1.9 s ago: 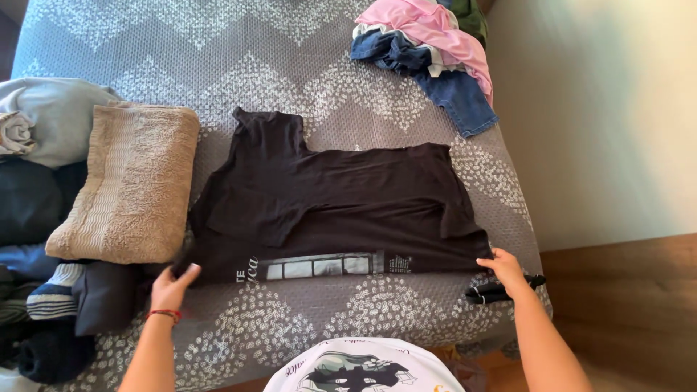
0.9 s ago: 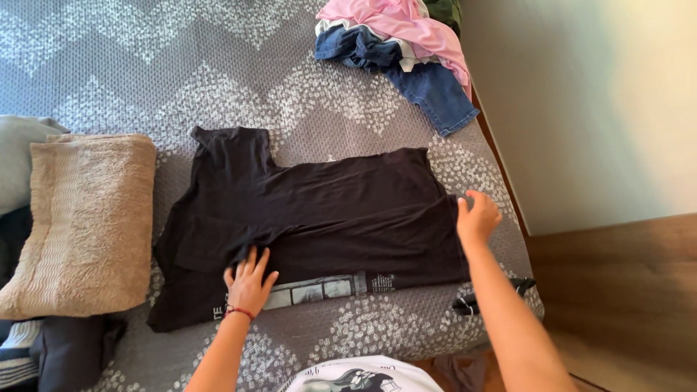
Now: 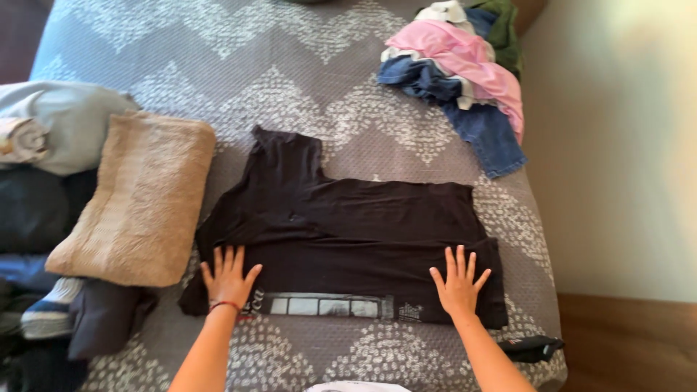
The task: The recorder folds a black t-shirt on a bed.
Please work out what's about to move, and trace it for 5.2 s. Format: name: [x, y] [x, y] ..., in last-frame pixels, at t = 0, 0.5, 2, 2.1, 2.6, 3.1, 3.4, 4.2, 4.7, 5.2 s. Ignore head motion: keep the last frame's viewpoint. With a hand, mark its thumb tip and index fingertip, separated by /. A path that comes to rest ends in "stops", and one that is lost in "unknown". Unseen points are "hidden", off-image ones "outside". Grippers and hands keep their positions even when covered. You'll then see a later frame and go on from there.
left hand: [260, 267]/[240, 244] [265, 281]/[252, 256] [239, 279]/[230, 266] [240, 280]/[239, 272] [250, 286]/[237, 263] [262, 301]/[230, 278] [253, 298]/[227, 280] [259, 290]/[250, 271] [251, 292]/[232, 265] [307, 246]/[307, 220]
right hand: [429, 272]/[447, 248] [279, 248]/[267, 224] [323, 286]/[323, 267] [326, 284]/[330, 263] [336, 295]/[343, 256] [348, 293]/[359, 256] [340, 293]/[356, 257] [309, 289]/[316, 261] [332, 288]/[343, 257] [421, 257]/[411, 240]

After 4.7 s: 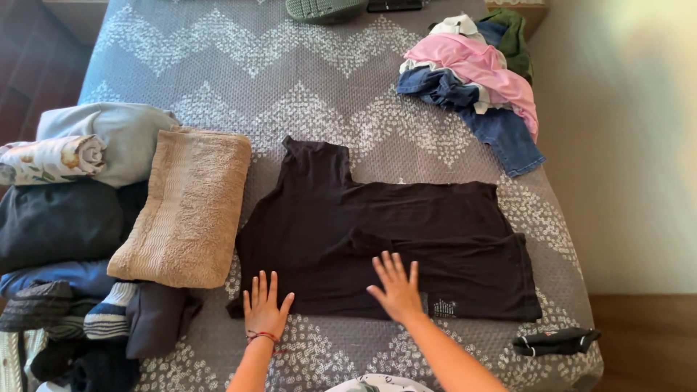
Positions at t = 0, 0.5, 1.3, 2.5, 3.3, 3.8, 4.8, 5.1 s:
left hand: [291, 295]/[271, 271] [340, 249]/[339, 224] [326, 306]/[332, 295] [342, 304]/[345, 303] [327, 279]/[321, 267] [317, 277]/[313, 267] [308, 281]/[286, 257] [302, 247]/[289, 227]
right hand: [369, 287]/[377, 257] [451, 253]/[440, 237] [514, 313]/[512, 306] [414, 303]/[405, 291] [493, 311]/[473, 276] [468, 297]/[479, 269] [437, 293]/[446, 265] [431, 258]/[438, 233]

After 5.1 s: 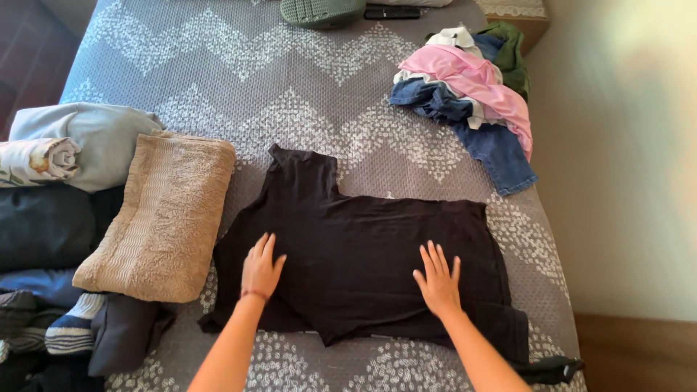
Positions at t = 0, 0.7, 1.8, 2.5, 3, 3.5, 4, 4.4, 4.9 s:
black t-shirt: [363, 264] [360, 274] [360, 292] [362, 297] [365, 304] [357, 299] stops
left hand: [284, 256]/[270, 234] [282, 210]/[266, 205] [256, 304]/[238, 298] [252, 293]/[242, 278] [266, 294]/[269, 289] [261, 296]/[264, 288] [274, 275]/[269, 270] [292, 278]/[282, 273] [295, 270]/[298, 259]
right hand: [416, 273]/[424, 248] [417, 237]/[433, 204] [493, 306]/[492, 300] [380, 321]/[387, 310] [292, 300]/[271, 267] [319, 290]/[329, 268] [333, 281]/[345, 273] [340, 303]/[343, 298] [345, 310]/[358, 319]

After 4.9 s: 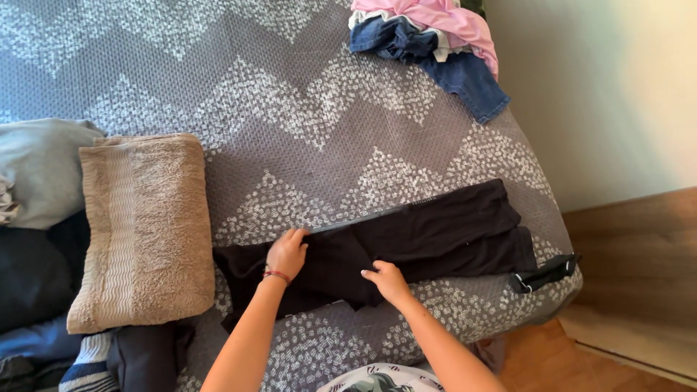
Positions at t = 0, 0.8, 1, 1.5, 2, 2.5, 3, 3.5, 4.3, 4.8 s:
left hand: [307, 245]/[307, 234] [328, 273]/[324, 271] [314, 251]/[309, 254] [316, 242]/[320, 230] [300, 230]/[301, 215] [314, 231]/[315, 211] [325, 257]/[339, 234] [315, 262]/[312, 237] [310, 257]/[315, 237] [328, 273]/[313, 249]
right hand: [364, 271]/[378, 275] [376, 279]/[373, 252] [416, 255]/[416, 246] [444, 219]/[443, 214] [459, 201]/[451, 194] [491, 193]/[493, 178] [372, 248]/[353, 229] [359, 265]/[350, 237] [462, 215]/[455, 202] [440, 247]/[445, 217]

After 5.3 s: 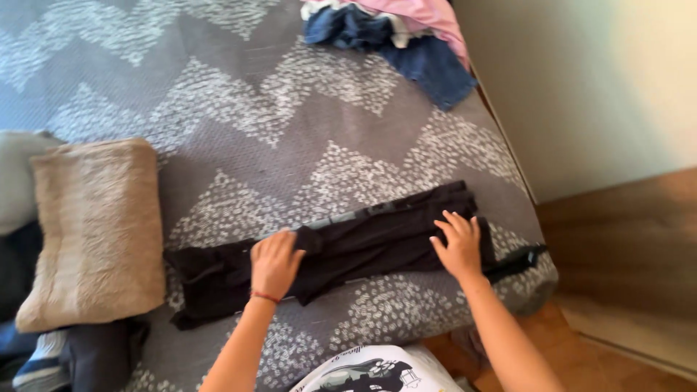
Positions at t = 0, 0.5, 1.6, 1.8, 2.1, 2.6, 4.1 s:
black t-shirt: [332, 253] [319, 253] [323, 261] [326, 262] [314, 267] [241, 267] [252, 270]
left hand: [302, 253]/[292, 236] [403, 272]/[406, 252] [451, 273]/[447, 227] [465, 264]/[454, 218] [417, 232]/[401, 209] [205, 290]/[200, 298] [198, 291]/[208, 288]
right hand: [429, 240]/[434, 221] [456, 249]/[444, 235] [451, 226]/[455, 204] [456, 219]/[446, 208] [437, 219]/[416, 207] [284, 298]/[267, 259] [312, 248]/[321, 239]

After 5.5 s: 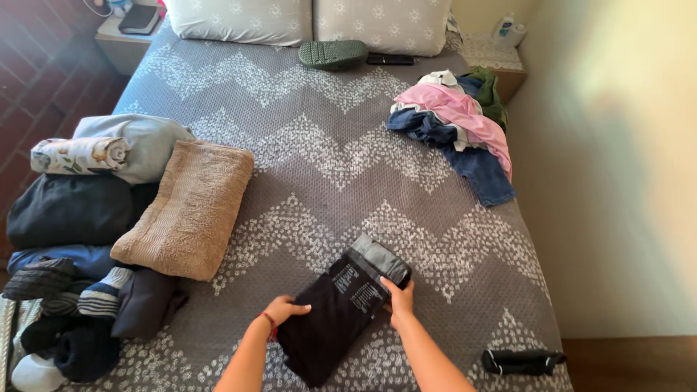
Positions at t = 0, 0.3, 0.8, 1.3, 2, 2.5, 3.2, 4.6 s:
black t-shirt: [341, 309] [358, 304] [356, 307] [357, 319] [356, 316] [357, 312] [362, 309] [361, 297]
left hand: [309, 308]/[295, 297] [324, 324]/[323, 322] [328, 338]/[329, 341] [321, 357]/[322, 336] [316, 340]/[324, 342] [310, 337]/[321, 341] [340, 374]/[336, 343] [340, 322]/[333, 310]
right hand: [383, 279]/[397, 276] [389, 262]/[394, 256] [360, 348]/[357, 344] [370, 367]/[390, 341] outside/[347, 367] outside/[343, 350] [361, 366]/[351, 347] [356, 346]/[354, 322]

